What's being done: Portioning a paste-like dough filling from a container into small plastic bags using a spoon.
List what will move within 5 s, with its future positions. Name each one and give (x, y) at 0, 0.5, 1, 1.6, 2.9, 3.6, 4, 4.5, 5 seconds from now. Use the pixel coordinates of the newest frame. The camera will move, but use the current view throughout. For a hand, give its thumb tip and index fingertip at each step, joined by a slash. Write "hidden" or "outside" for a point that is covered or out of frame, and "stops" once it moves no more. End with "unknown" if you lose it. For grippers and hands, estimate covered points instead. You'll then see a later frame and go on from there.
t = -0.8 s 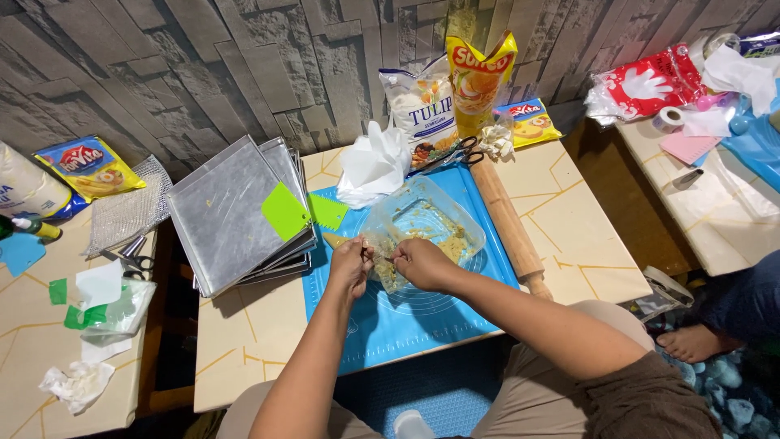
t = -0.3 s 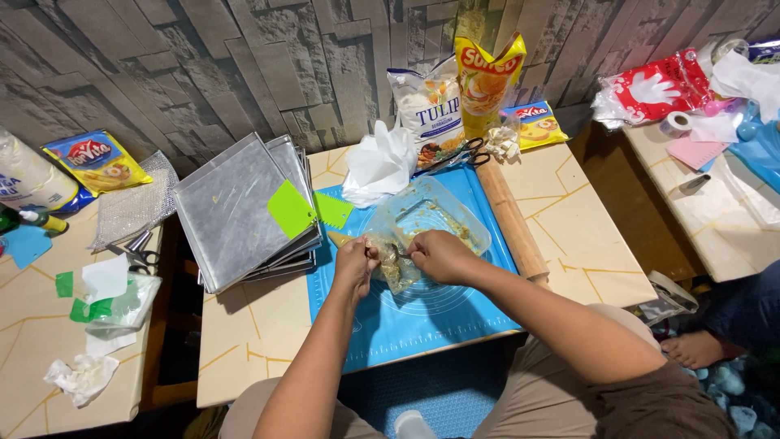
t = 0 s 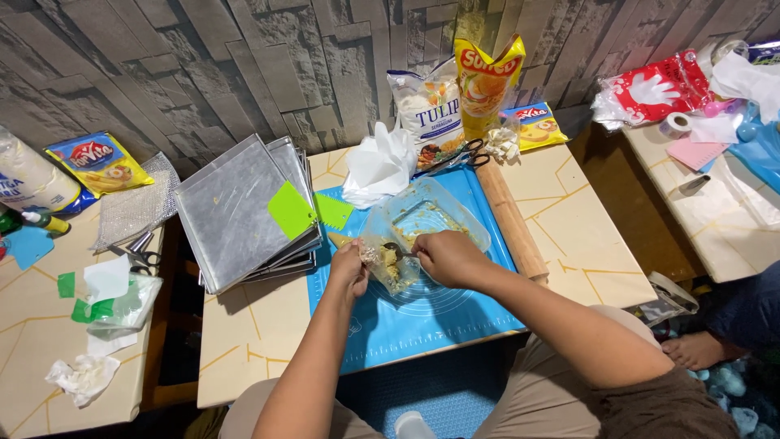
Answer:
metal spoon: (397, 250) (398, 250) (399, 250) (400, 239) hidden (401, 265) stops
left hand: (356, 239)/(362, 237) (366, 239)/(375, 235) (362, 239)/(372, 236) (357, 240)/(369, 238) (358, 250)/(361, 256) (354, 244)/(362, 248) (350, 241)/(358, 246) stops
right hand: (422, 254)/(420, 256) (400, 255)/(392, 253) (415, 245)/(404, 245) (442, 252)/(430, 244) (430, 259)/(417, 269) (429, 279)/(415, 275) (428, 280)/(415, 279) (422, 272)/(411, 268) (426, 277)/(415, 273)

